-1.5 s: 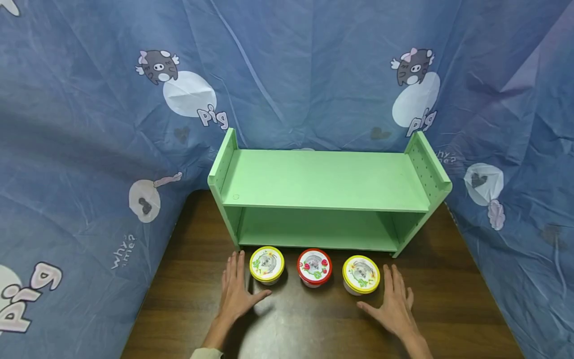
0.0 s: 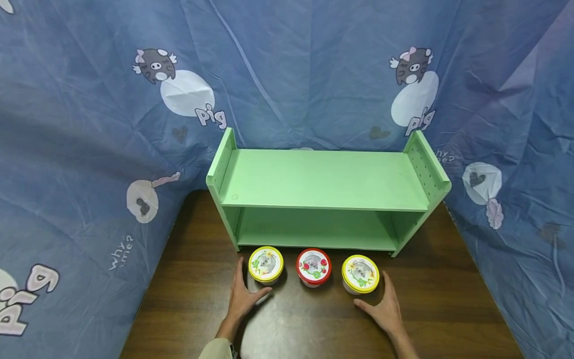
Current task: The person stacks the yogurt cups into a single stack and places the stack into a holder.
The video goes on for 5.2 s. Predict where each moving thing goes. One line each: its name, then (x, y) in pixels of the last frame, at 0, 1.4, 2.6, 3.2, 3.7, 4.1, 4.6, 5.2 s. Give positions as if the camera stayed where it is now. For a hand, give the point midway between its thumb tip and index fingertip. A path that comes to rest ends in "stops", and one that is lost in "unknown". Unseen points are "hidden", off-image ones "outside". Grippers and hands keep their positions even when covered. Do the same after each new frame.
yogurt cup with yellow lid: (360, 275) (359, 275) (358, 275) (361, 272) (361, 270) (361, 268) (360, 264) (358, 261)
left hand: (255, 267) (265, 266) stops
right hand: (364, 279) (357, 275) (352, 274) (354, 273) (354, 270) (353, 267) (353, 265) (352, 262)

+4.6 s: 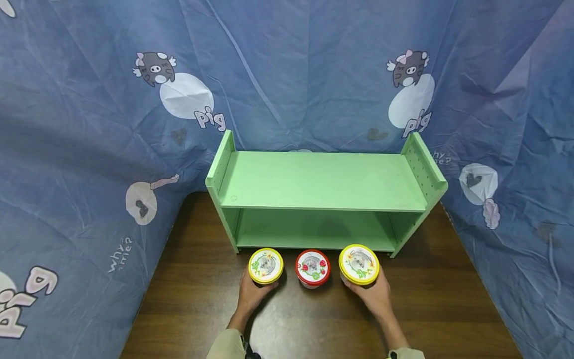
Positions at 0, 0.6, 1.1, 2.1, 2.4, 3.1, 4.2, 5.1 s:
yogurt cup with yellow lid: (359, 265) (357, 262) (353, 259) (340, 255) (336, 256) (326, 256) (319, 258) (316, 259)
right hand: (352, 266) (351, 263) (347, 259) (333, 255) (329, 255) (321, 256) (313, 259) (313, 259)

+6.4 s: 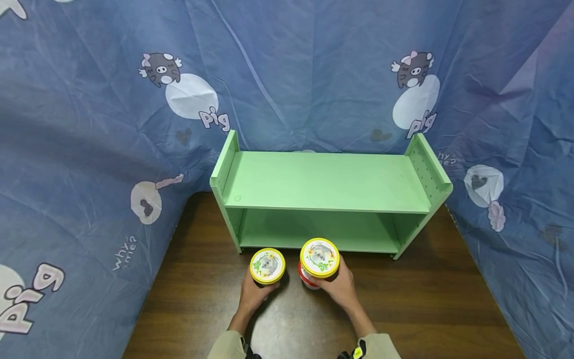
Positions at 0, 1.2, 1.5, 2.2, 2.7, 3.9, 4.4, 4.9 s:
yogurt cup with yellow lid: (267, 267) (270, 262) (270, 260) (271, 255) (274, 251) (285, 242) (294, 240) (305, 241)
left hand: (268, 266) (269, 261) (269, 260) (272, 254) (274, 250) (285, 242) (292, 240) (302, 242)

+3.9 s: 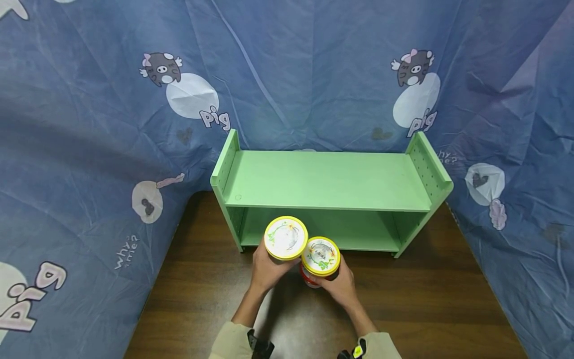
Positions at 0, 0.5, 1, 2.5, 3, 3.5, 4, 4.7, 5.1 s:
yogurt cup with yellow lid: (286, 240) (294, 239) (305, 240) (320, 244) stops
left hand: (285, 241) (293, 239) (303, 240) (316, 246) stops

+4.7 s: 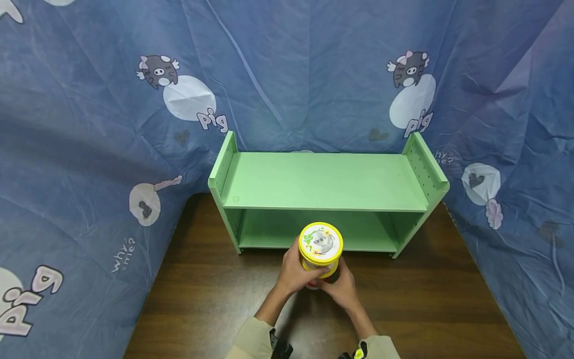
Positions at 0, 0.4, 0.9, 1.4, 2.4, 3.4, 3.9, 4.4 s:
left hand: (316, 247) (313, 248) (311, 250) (307, 253) (304, 256) (301, 260) stops
right hand: (319, 260) (322, 260) (326, 259) (331, 259) (347, 251) (359, 242) (372, 237) (383, 231)

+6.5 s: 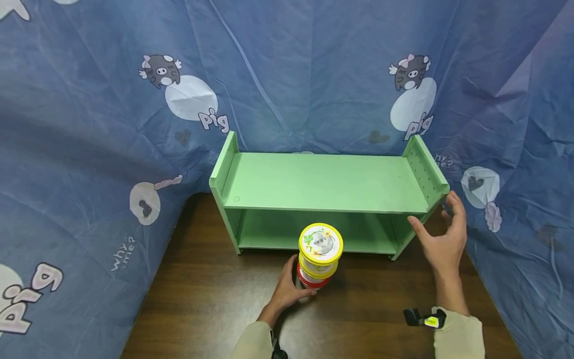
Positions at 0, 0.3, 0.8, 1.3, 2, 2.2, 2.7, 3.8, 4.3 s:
right hand: (420, 205) (421, 202) (417, 197) (416, 195) stops

